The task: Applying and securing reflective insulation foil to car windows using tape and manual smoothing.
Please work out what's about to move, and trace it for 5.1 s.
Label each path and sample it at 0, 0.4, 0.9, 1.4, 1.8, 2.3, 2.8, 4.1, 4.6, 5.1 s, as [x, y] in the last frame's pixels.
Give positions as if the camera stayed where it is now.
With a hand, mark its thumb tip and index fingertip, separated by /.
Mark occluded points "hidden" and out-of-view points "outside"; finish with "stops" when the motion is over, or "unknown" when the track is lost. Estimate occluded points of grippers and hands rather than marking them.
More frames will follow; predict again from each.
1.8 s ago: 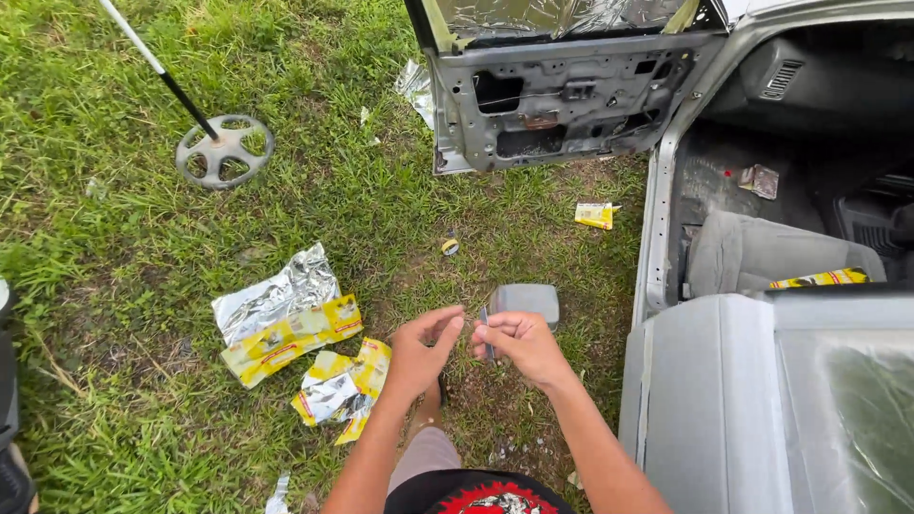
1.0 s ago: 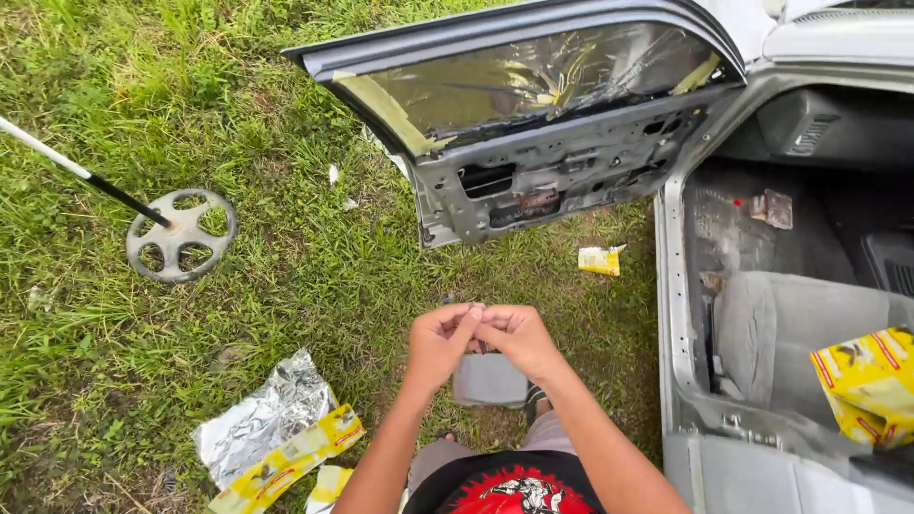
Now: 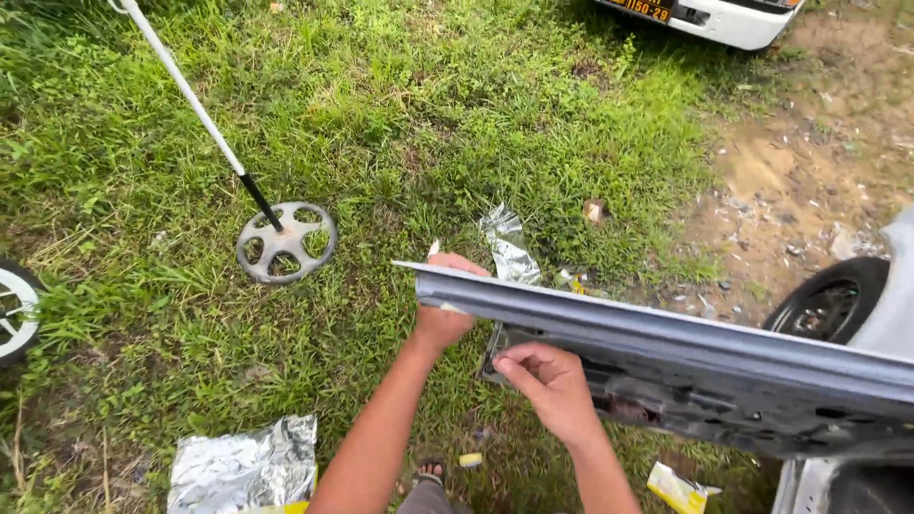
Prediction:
small metal cutter blade: [494, 364] [498, 347] [510, 318] [487, 331] [473, 329] [478, 321] [517, 330] [515, 327] [514, 318] [514, 319]
left hand: [491, 283]/[482, 274] [483, 288]/[458, 266] [472, 282]/[457, 273] [474, 282]/[474, 256] [456, 249]/[410, 233] [455, 277]/[425, 263] [467, 288]/[406, 266] [527, 317]/[485, 293] [515, 308]/[464, 285] [521, 318]/[472, 294]
right hand: [501, 365]/[497, 361] [506, 342]/[505, 341] [511, 324]/[513, 322] [495, 332]/[492, 333] [478, 331]/[477, 330] [478, 324]/[478, 324] [516, 333]/[515, 330] [516, 328]/[515, 329] [515, 320]/[512, 321] [516, 318]/[515, 320]

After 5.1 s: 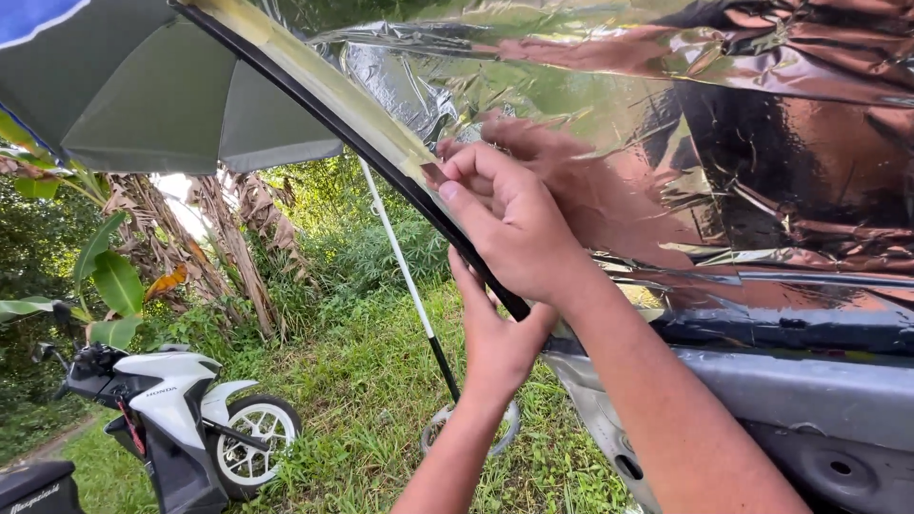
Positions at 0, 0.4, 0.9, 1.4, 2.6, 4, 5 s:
small metal cutter blade: [434, 176] [437, 178] [453, 163] [476, 159] [469, 168] [443, 188] [448, 184]
left hand: [558, 298]/[455, 240] [557, 322]/[475, 258] [486, 239]/[379, 179] [361, 122]/[257, 81] [250, 16]/outside [181, 306]/[142, 288] [282, 32]/[224, 21]
right hand: [446, 184]/[440, 184] [446, 186]/[439, 183] [452, 176]/[456, 176] [475, 172]/[475, 173] [465, 180]/[463, 187] [439, 199]/[442, 200] [450, 203]/[448, 193]

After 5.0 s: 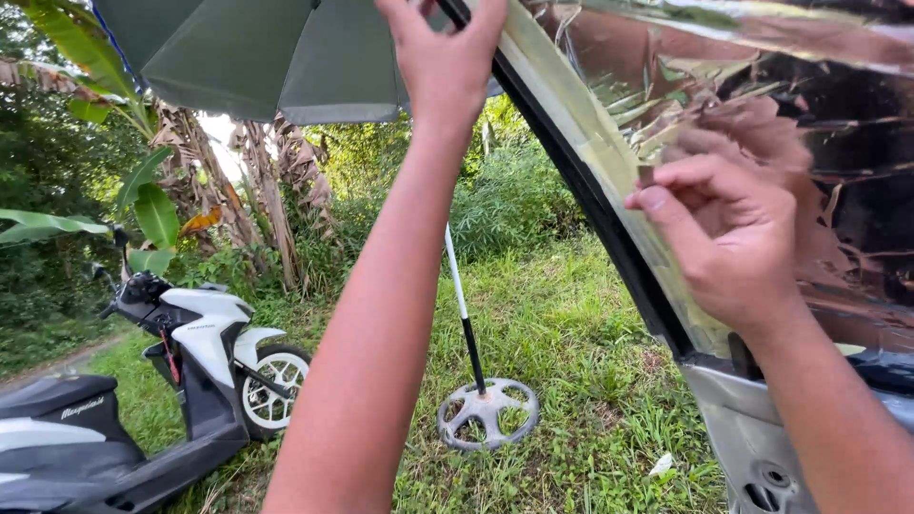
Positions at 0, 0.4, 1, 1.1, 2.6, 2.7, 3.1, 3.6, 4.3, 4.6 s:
small metal cutter blade: [646, 178] outside outside outside hidden hidden hidden outside [495, 24] [501, 32]
left hand: outside [487, 23]/outside [486, 49]/[448, 0] [486, 52]/[449, 2] [487, 48]/outside [487, 50]/outside [481, 43]/outside [484, 42]/outside [487, 44]/outside [483, 41]/outside
right hand: [640, 199]/[644, 188] [518, 22]/outside outside outside unknown

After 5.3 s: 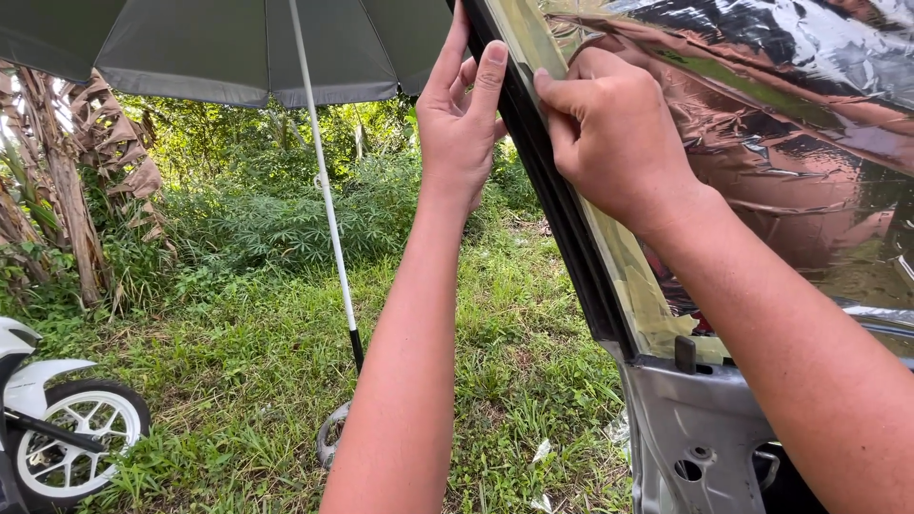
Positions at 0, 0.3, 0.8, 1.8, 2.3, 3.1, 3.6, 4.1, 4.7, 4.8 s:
small metal cutter blade: [527, 76] [530, 82] [535, 79] [538, 79] [536, 80] [549, 106] [558, 125] [570, 149] [581, 172] [583, 174]
left hand: [499, 50]/outside [508, 77]/[478, 28] [526, 104]/[496, 63] [531, 110]/[503, 71] [521, 108]/[498, 63] [535, 139]/[510, 94] [535, 147]/[514, 106] stops
right hand: [542, 94]/[533, 90] [550, 103]/[537, 101] [547, 98]/[549, 100] [554, 103]/[551, 111] [556, 111]/[528, 93] [572, 135]/[546, 126] [581, 153]/[558, 143] [594, 176]/[569, 169] [601, 198]/[579, 187] [602, 201]/[581, 189]

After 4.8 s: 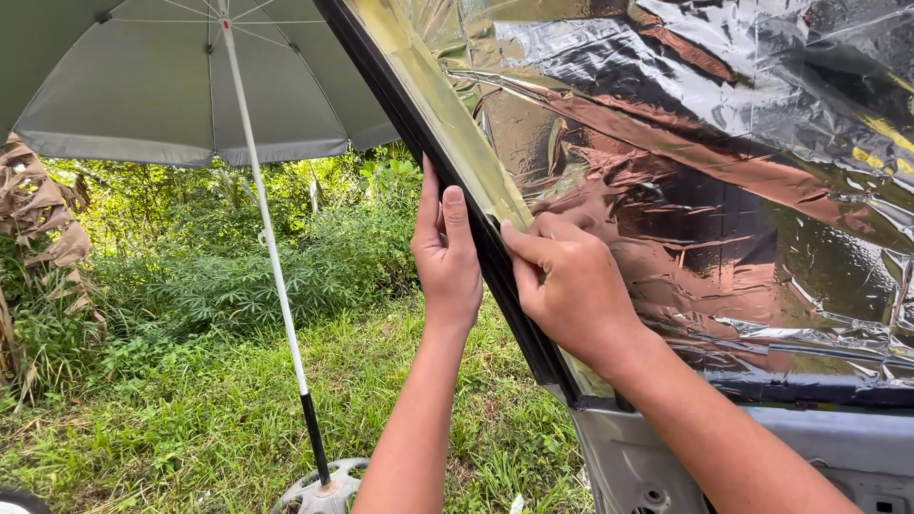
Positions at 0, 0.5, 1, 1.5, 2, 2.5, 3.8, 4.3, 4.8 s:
small metal cutter blade: [496, 223] [507, 241] [516, 254] [520, 270] [530, 287] [540, 302] [560, 340] [568, 356] [572, 370]
left hand: [449, 197]/[426, 159] [448, 195]/[425, 156] [476, 230]/[448, 186] [493, 277]/[471, 234] [535, 312]/[492, 261] [537, 326]/[497, 275] [558, 360]/[510, 294] [563, 369]/[511, 296] [569, 382]/[518, 303]
right hand: [517, 247]/[495, 237] [533, 264]/[507, 255] [542, 276]/[516, 269] [549, 292]/[524, 287] [556, 309]/[537, 310] [567, 323]/[549, 329] [583, 356]/[582, 376] [588, 376]/[598, 396] [598, 392]/[608, 411]

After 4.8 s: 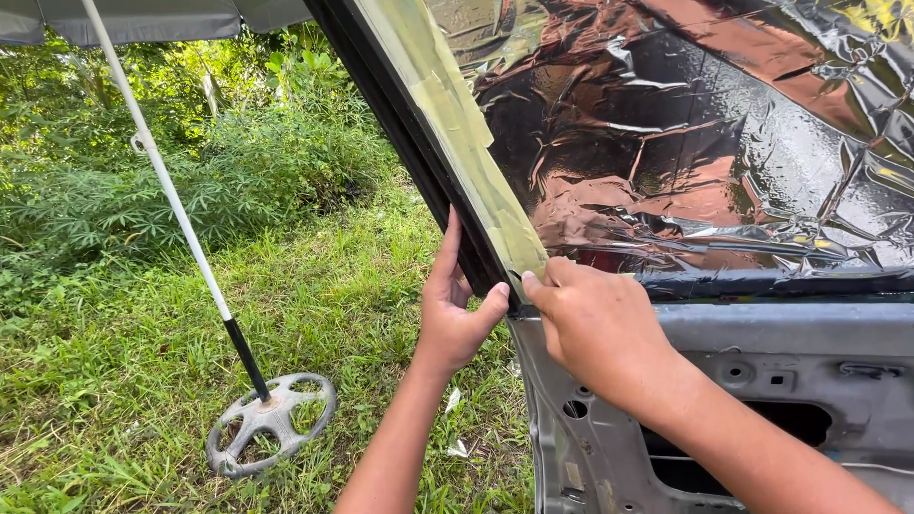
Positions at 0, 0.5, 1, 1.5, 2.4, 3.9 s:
small metal cutter blade: [516, 278] [519, 289] [522, 292] [524, 296] [526, 303] [542, 272]
right hand: [542, 299]/[550, 316] [544, 304]/[551, 319] [552, 307]/[552, 322] [557, 310]/[555, 325] [559, 301]/[561, 315] [573, 271]/[566, 279]

